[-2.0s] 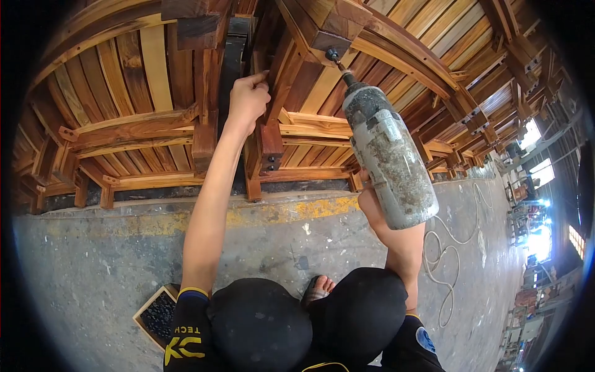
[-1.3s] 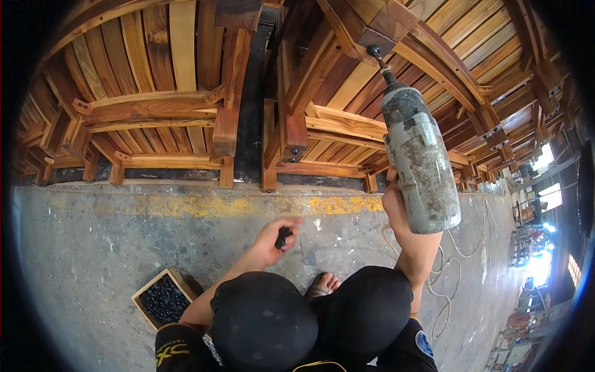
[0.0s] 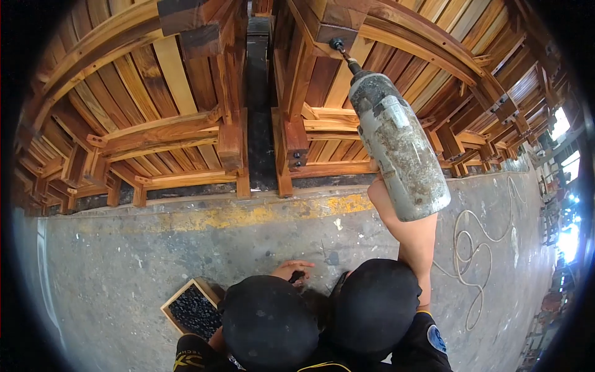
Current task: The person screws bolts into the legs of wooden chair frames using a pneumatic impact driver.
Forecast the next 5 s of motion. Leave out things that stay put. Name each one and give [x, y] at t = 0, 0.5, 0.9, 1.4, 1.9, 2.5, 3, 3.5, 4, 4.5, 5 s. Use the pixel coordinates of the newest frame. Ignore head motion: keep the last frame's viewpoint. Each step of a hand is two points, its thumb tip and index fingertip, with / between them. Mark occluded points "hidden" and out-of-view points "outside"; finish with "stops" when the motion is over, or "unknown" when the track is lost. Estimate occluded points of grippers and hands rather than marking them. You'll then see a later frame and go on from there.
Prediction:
grey pneumatic impact driver: [398, 144] [380, 174] [347, 211] [329, 230] [332, 234] [331, 236] [333, 235] [329, 237] [329, 239] stops
handful of black plastic foot caps: [297, 276] [277, 226] [271, 208] [267, 216] [274, 223] [280, 224] [276, 226] [275, 229] [279, 226] [283, 225] [285, 225]
left hand: [304, 268]/[313, 266] [273, 209]/[283, 207] [269, 189]/[276, 184] [268, 200]/[272, 193] [276, 215]/[285, 209] [281, 209]/[290, 208] [277, 212]/[288, 206] [278, 216]/[286, 212] [280, 210]/[289, 202] [286, 208]/[292, 202] [287, 206]/[293, 201]
right hand: [370, 180]/[379, 153] [372, 209]/[366, 189] [349, 236]/[343, 220] [344, 246]/[338, 227] [351, 255]/[334, 225] [350, 257]/[335, 227] [346, 256]/[334, 229] [344, 254]/[332, 234] [343, 256]/[330, 235] [338, 254]/[334, 238] [346, 259]/[332, 236]

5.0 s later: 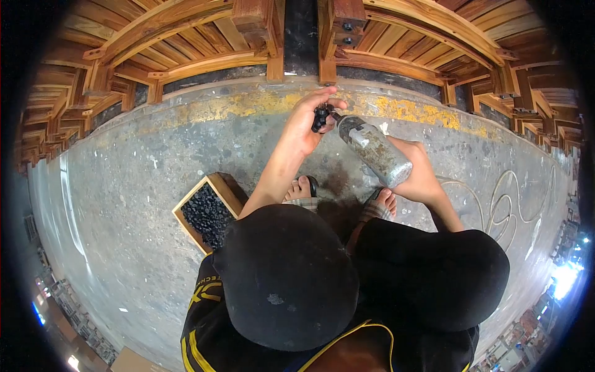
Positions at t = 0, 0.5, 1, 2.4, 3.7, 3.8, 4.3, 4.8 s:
grey pneumatic impact driver: [375, 151] [375, 147] [377, 147] [373, 153] [376, 161] [376, 162] [375, 160] [362, 163]
left hand: [327, 94]/[336, 89] [325, 93]/[337, 97] [322, 93]/[335, 99] [323, 89]/[329, 110] [324, 100]/[337, 99] [323, 103]/[336, 103] [325, 98]/[335, 98] [323, 96]/[325, 97]
right hand: [392, 179]/[380, 143] [388, 179]/[380, 140] [386, 172]/[385, 147] [390, 182]/[380, 145] [391, 166]/[392, 147] [391, 167]/[392, 147] [388, 169]/[390, 147] [387, 171]/[382, 146]

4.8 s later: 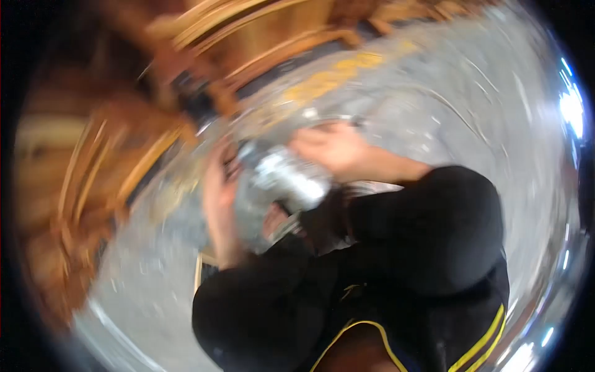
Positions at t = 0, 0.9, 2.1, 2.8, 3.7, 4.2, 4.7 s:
grey pneumatic impact driver: [286, 177] [287, 167] [288, 172] [284, 126] hidden hidden hidden
handful of black plastic foot caps: [230, 166] [209, 146] [210, 151] [147, 118] hidden hidden hidden
left hand: [224, 140]/[229, 137] [195, 114]/[210, 119] [203, 117]/[219, 126] [136, 59]/[155, 69] unknown
right hand: [316, 165]/[293, 150] [313, 153]/[295, 140] [314, 164]/[293, 151] [305, 141]/[298, 108] unknown

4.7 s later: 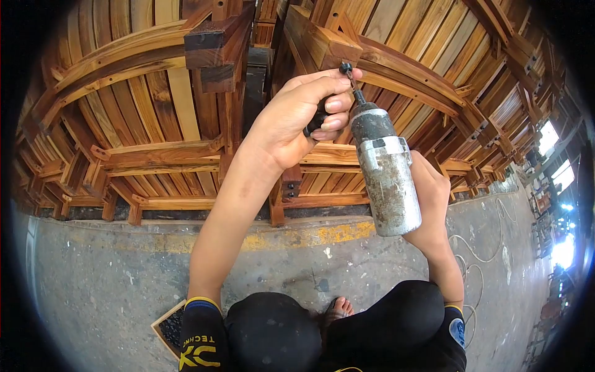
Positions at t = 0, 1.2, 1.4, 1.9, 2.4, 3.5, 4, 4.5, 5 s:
grey pneumatic impact driver: [385, 171] [428, 169] [437, 164] [418, 158] [436, 168] [415, 169] [400, 159] [387, 155] [387, 157]
handful of black plastic foot caps: [316, 118] [292, 260] hidden hidden hidden hidden hidden hidden hidden
black foot cap with bolt: [346, 68] [352, 66] [354, 63] hidden hidden [345, 63] [342, 57] [347, 56] [352, 57]
left hand: [347, 78]/[363, 77] [306, 245]/[313, 243] [297, 223]/[303, 217] [289, 221]/[291, 202] [286, 252]/[298, 243] [304, 281]/[312, 284] [296, 267]/[303, 269] [284, 277]/[291, 279] [277, 273]/[283, 275]
right hand: [382, 187]/[393, 162] [409, 183]/[423, 148] [408, 197]/[426, 163] [390, 189]/[399, 155] [407, 207]/[431, 177] [390, 200]/[389, 178] [384, 194]/[386, 161] [369, 185]/[382, 147] [371, 185]/[384, 146]

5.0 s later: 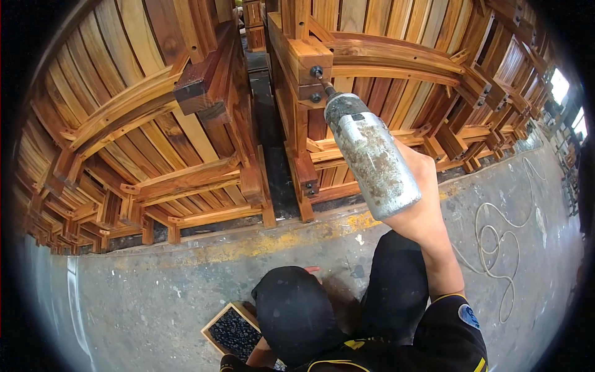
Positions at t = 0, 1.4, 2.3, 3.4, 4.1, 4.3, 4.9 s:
grey pneumatic impact driver: [371, 156] [366, 153] [353, 151] [434, 185] [451, 176] [450, 178] [456, 179]
handful of black plastic foot caps: hidden hidden hidden [356, 162] [396, 120] [403, 115] [419, 121]
left hand: [309, 267]/[315, 268] [293, 246]/[298, 247] [300, 238]/[305, 239] [361, 107]/[368, 129] [428, 82]/[419, 107] [437, 84]/[426, 106] [440, 82]/[443, 102]
right hand: [361, 185]/[366, 146] [363, 188]/[374, 158] [365, 191]/[373, 159] [418, 214]/[418, 201] [429, 198]/[431, 185] [428, 198]/[429, 185] [433, 190]/[438, 180]

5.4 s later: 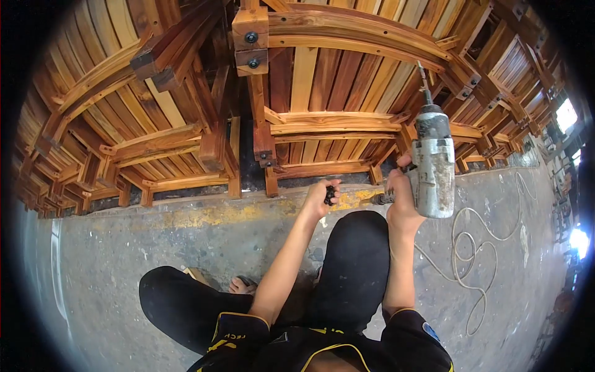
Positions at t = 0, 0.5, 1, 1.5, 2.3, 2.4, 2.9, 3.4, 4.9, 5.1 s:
grey pneumatic impact driver: [432, 163] [432, 164] [415, 164] [402, 162] [395, 162] [394, 161] [394, 165] [394, 168] hidden hidden
handful of black plastic foot caps: [330, 195] [326, 183] [332, 107] [335, 84] [330, 90] [333, 91] [334, 92] [336, 96] hidden hidden
left hand: [329, 178]/[338, 179] [325, 168]/[335, 169] [334, 79]/[342, 92] [351, 50]/[354, 67] [356, 55]/[365, 71] [354, 54]/[368, 69] [349, 56]/[364, 71] [351, 57]/[366, 74] unknown
right hand: [394, 176]/[406, 157] [393, 180]/[406, 160] [384, 184]/[391, 164] [374, 183]/[379, 174] [372, 182]/[378, 166] [372, 182]/[380, 162] [374, 185]/[383, 162] [374, 185]/[385, 160] unknown

